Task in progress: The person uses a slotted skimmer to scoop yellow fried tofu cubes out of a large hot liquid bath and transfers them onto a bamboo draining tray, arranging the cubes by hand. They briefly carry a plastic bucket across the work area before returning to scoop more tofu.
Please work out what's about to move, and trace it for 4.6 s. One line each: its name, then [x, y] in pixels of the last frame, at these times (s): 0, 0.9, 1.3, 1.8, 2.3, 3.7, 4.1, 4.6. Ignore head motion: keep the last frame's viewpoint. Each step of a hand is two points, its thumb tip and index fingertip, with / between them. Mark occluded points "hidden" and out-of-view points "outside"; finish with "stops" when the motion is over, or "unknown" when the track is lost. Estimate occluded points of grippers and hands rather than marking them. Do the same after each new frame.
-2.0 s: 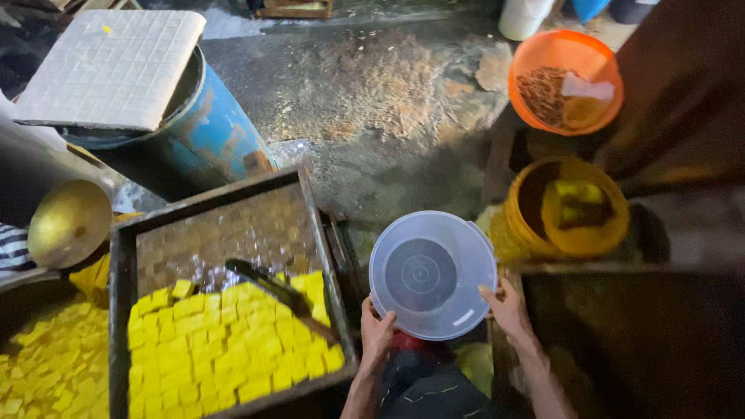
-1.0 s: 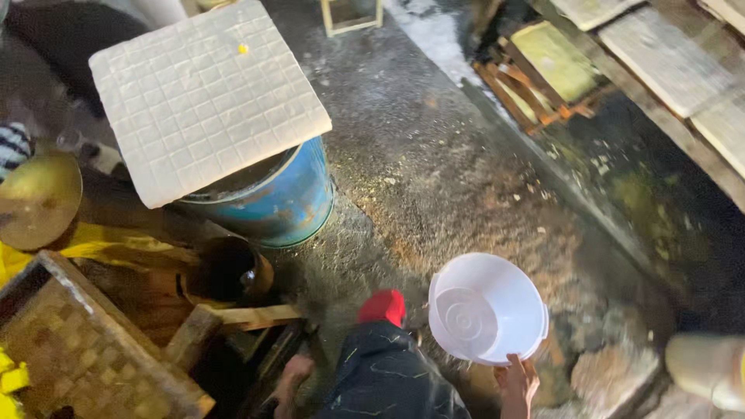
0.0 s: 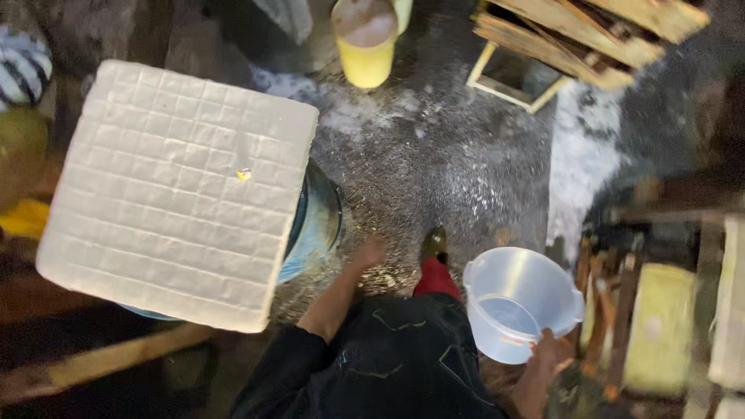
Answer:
translucent plastic bucket: [521, 304] [424, 72] [417, 53] [420, 44] [423, 60] [417, 59] [416, 35] [421, 41]
tall yellow bucket: [365, 41] [365, 41] [364, 46] [364, 55] [385, 69] [385, 65] [371, 53] [362, 45]
left hand: [389, 238]/[385, 237] [356, 31]/[344, 21] outside outside [391, 4]/outside [390, 11]/outside outside [385, 50]/[386, 56]
right hand: [545, 327]/[546, 334] [439, 70]/[443, 80] [417, 50]/[420, 61] [419, 38]/[423, 48] [421, 53]/[428, 62] [424, 58]/[427, 63] [424, 35]/[424, 39] [439, 36]/[442, 33]

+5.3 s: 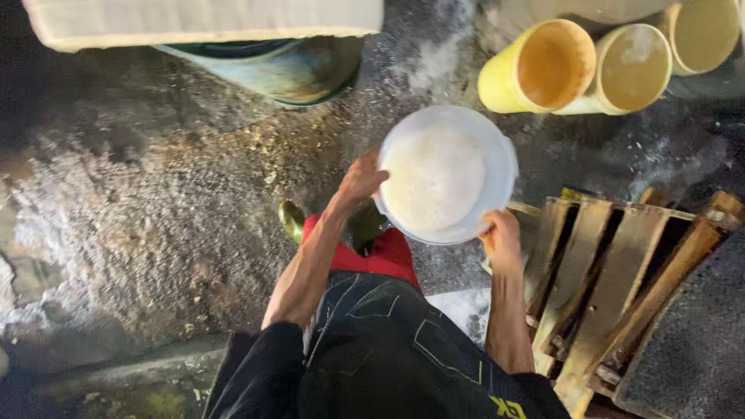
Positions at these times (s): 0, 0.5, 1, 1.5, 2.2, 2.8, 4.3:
translucent plastic bucket: [446, 175] [185, 224] outside outside outside hidden outside
left hand: [387, 174]/[383, 165] [143, 268]/[135, 270] outside outside outside unknown
right hand: [486, 206]/[485, 208] [243, 207]/[243, 207] outside outside outside outside unknown

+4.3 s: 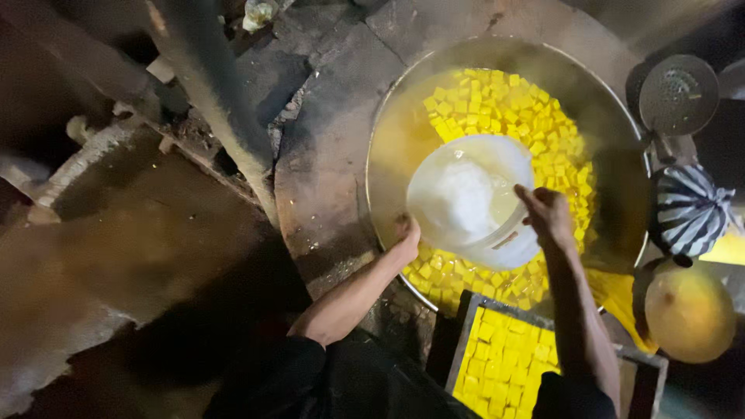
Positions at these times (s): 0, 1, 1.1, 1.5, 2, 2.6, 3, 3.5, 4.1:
translucent plastic bucket: [475, 201] [643, 261] [651, 268] [474, 157] [18, 241] outside outside outside outside
left hand: [413, 203]/[417, 211] [530, 250]/[519, 258] [531, 254]/[521, 265] [366, 168]/[365, 147] [3, 298]/outside outside outside outside [31, 250]/[51, 237]
right hand: [518, 190]/[523, 208] [559, 162]/[617, 155] [584, 165]/[642, 175] [545, 191]/[551, 206] [189, 240]/[210, 234] [137, 210]/[156, 219] [129, 157]/[146, 171] [108, 260]/[124, 273] [93, 326]/[100, 335]

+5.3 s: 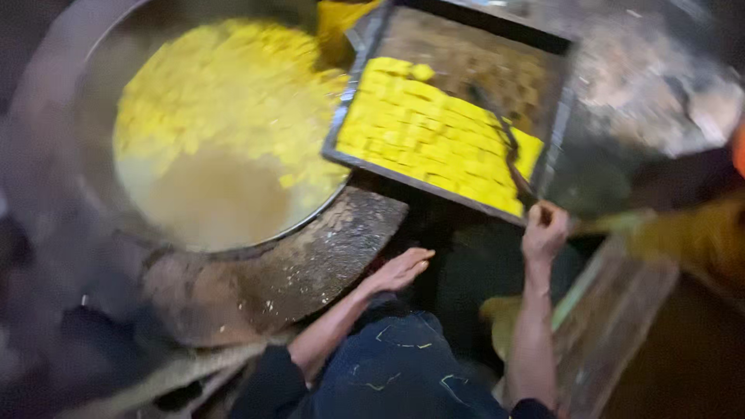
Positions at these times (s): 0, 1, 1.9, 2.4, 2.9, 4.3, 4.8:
black slotted skimmer: [506, 145] [360, 145] [276, 157] [281, 154] [265, 134] [223, 142] [300, 80]
scoop of yellow tofu cubes: hidden hidden hidden hidden [255, 116] [215, 132] [303, 77]
left hand: [429, 265]/[434, 254] [268, 220]/[256, 210] [290, 233]/[280, 230] [293, 238]/[282, 231] [292, 236]/[282, 232] [283, 230]/[275, 230] [271, 235]/[259, 227]
right hand: [534, 207]/[541, 205] [377, 166]/[373, 169] [271, 163]/[283, 174] [281, 171]/[291, 183] [284, 161]/[293, 173] [232, 152]/[246, 161] [351, 120]/[354, 136]

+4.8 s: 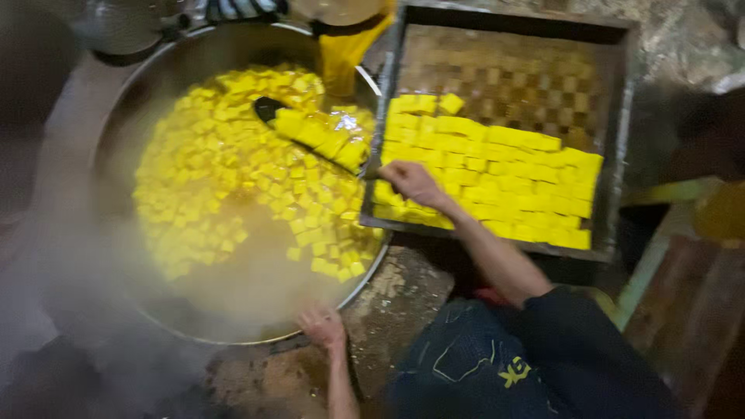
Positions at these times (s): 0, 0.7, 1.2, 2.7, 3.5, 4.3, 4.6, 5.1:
black slotted skimmer: [317, 140] [524, 107] [502, 87] [320, 231] [293, 206] [201, 217] [244, 190] [558, 135]
scoop of yellow tofu cubes: [319, 136] [528, 101] [480, 106] hidden hidden hidden hidden hidden
scoop of yellow tofu cubes: hidden hidden hidden hidden [286, 206] [185, 210] [229, 184] [550, 124]
left hand: [323, 298]/[309, 292] [457, 115]/[451, 95] [420, 135]/[411, 121] [347, 283]/[322, 279] [360, 291]/[343, 287] [347, 291]/[332, 290] [335, 297]/[320, 296] [330, 278]/[319, 273]
right hand: [381, 170]/[386, 182] [574, 134]/[574, 137] [542, 123]/[551, 119] [342, 238]/[360, 237] [320, 222]/[334, 229] [244, 224]/[255, 230] [312, 204]/[319, 211] [606, 167]/[613, 167]

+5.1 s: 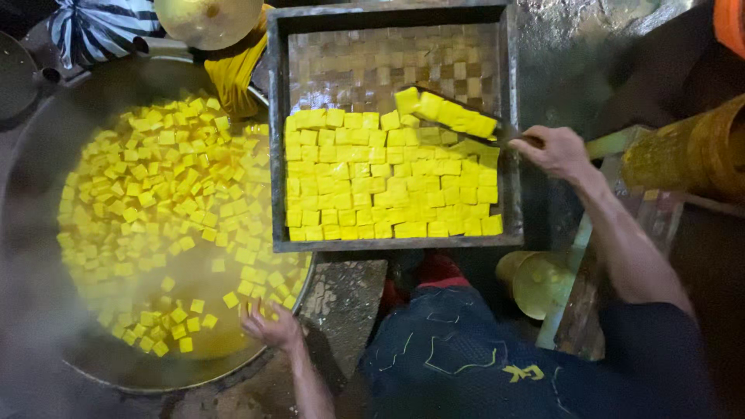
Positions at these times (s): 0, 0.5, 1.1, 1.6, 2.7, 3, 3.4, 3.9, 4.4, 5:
black slotted skimmer: [463, 120] [493, 90] [569, 176] [584, 198] [245, 230] [225, 225] [187, 176] [428, 123] [510, 99] [606, 155]
scoop of yellow tofu cubes: [448, 113] [445, 122] [440, 128] [430, 125] hidden hidden hidden hidden hidden hidden
scoop of yellow tofu cubes: hidden hidden hidden hidden hidden hidden [172, 164] [406, 112] [484, 112] [483, 107]
left hand: [270, 302]/[257, 299] [365, 187]/[355, 175] [469, 137]/[471, 128] [488, 123]/[494, 113] [294, 294]/[274, 291] [303, 300]/[287, 297] [296, 303]/[281, 300] [270, 309]/[259, 307] [378, 181]/[370, 170] [501, 120]/[498, 102]
right hand: [511, 146]/[521, 143] [538, 137]/[553, 128] [586, 230]/[590, 230] [595, 249]/[595, 250] [267, 239]/[283, 250] [232, 232]/[247, 243] [222, 207]/[231, 213] [479, 161]/[490, 152] [571, 141]/[568, 122] [606, 208]/[594, 219]

